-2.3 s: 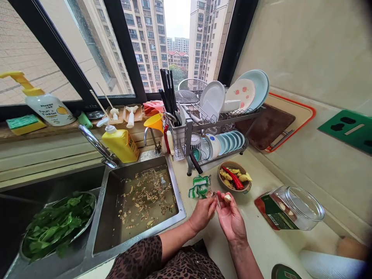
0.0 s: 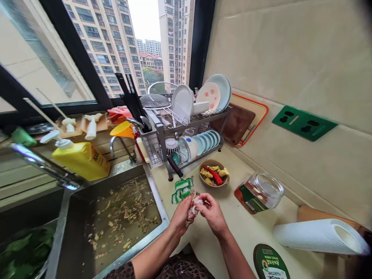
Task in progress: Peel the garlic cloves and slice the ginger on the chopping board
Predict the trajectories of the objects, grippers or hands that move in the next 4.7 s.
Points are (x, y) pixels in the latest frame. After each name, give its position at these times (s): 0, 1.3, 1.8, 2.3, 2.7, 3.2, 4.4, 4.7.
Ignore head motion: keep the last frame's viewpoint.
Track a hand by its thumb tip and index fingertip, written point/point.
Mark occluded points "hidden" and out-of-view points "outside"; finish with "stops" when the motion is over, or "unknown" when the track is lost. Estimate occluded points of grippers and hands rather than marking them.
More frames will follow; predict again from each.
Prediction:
small garlic clove: (196, 201) (194, 202) (191, 206) (190, 205) (200, 201) (196, 204) stops
handful of garlic skins: (192, 211) (190, 220) (188, 222) (187, 216) (193, 211) (193, 214) hidden hidden
left hand: (193, 196)/(195, 203) (196, 203)/(194, 211) (193, 204)/(193, 213) (192, 201)/(192, 210) (194, 208)/(197, 213) (196, 207)/(194, 217) (195, 212)/(194, 219) (197, 210)/(196, 219)
right hand: (197, 204)/(198, 201) (196, 204)/(193, 198) (193, 209)/(189, 207) unknown

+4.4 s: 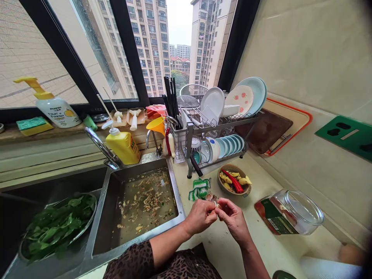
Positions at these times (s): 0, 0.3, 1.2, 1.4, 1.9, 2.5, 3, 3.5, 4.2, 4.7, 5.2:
handful of garlic skins: hidden hidden (210, 224) (209, 223) (212, 218) (216, 216) (216, 214) (215, 216) (214, 221) (213, 221) (215, 216)
left hand: (214, 213)/(213, 220) (216, 212)/(214, 221) (217, 210)/(218, 218) (215, 210)/(217, 217) (216, 207)/(216, 216) (221, 207)/(219, 215) (216, 208)/(216, 218) (217, 209)/(215, 217) (221, 206)/(220, 216) (219, 206)/(218, 215) (218, 209)/(216, 218)
right hand: (216, 209)/(216, 204) (216, 209)/(214, 208) (217, 209)/(213, 208) (216, 208)/(212, 207) (223, 203)/(221, 200) (222, 206)/(223, 201) (222, 204)/(219, 200) (221, 207)/(218, 203) stops

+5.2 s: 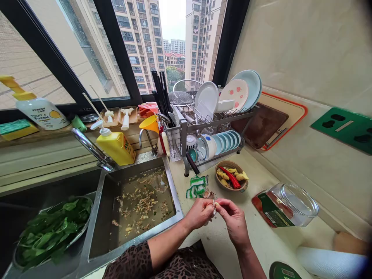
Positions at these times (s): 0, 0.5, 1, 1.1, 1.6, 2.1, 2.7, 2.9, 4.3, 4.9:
left hand: (214, 207)/(213, 216) (217, 202)/(215, 214) (216, 204)/(214, 212) (215, 204)/(213, 212) (215, 204)/(212, 215) (216, 203)/(215, 209) (214, 203)/(210, 211) (214, 203)/(211, 212) (216, 206)/(215, 212) (217, 199)/(215, 209)
right hand: (218, 206)/(217, 202) (221, 205)/(220, 201) (216, 205)/(213, 207) (215, 205)/(212, 205) (220, 200)/(220, 197) (216, 205)/(212, 200) (213, 204)/(211, 197) (214, 204)/(212, 198) (215, 204)/(214, 200) (216, 202)/(216, 197)

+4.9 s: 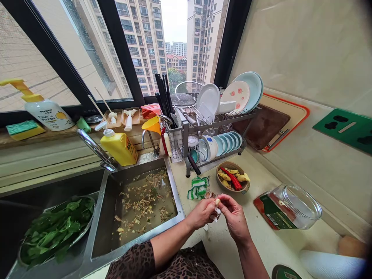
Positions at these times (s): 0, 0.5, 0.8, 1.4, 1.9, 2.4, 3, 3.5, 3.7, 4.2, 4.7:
small garlic clove: (217, 201) (216, 201) (215, 202) (226, 205) hidden hidden hidden hidden hidden hidden hidden
handful of garlic skins: (213, 216) (212, 215) (211, 215) (204, 216) (194, 215) (191, 212) (155, 231) (121, 272) outside hidden hidden
left hand: (219, 200)/(217, 210) (219, 201)/(217, 211) (219, 203)/(215, 212) (209, 204)/(202, 213) (199, 204)/(197, 210) (194, 199)/(194, 203) (155, 216)/(153, 224) (113, 258)/(112, 273) outside unknown
right hand: (218, 203)/(218, 198) (217, 203)/(217, 197) (217, 203)/(217, 197) (229, 205)/(228, 202) (208, 225)/(202, 220) (203, 222)/(200, 212) (184, 221)/(179, 213) (118, 263)/(122, 265) outside unknown

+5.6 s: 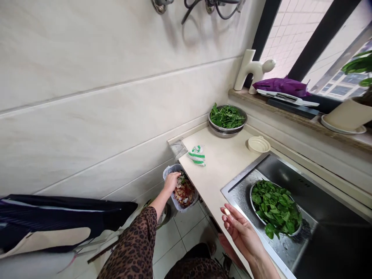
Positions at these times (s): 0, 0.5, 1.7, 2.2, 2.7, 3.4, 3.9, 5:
small garlic clove: (227, 212) (227, 208) (189, 190) (190, 191) (194, 187) (198, 185) (203, 182) (206, 200)
left hand: (179, 177)/(182, 175) (177, 179)/(179, 179) (190, 190)/(190, 190) (190, 190)/(190, 191) (190, 192)/(189, 190) (188, 187)/(189, 188) (189, 185)/(191, 186) (180, 186)/(182, 186)
right hand: (230, 217)/(228, 206) (229, 202)/(225, 208) (192, 190)/(190, 188) (189, 196)/(189, 191) (195, 190)/(196, 187) (198, 187)/(198, 185) (206, 182)/(202, 184) (206, 203)/(209, 184)

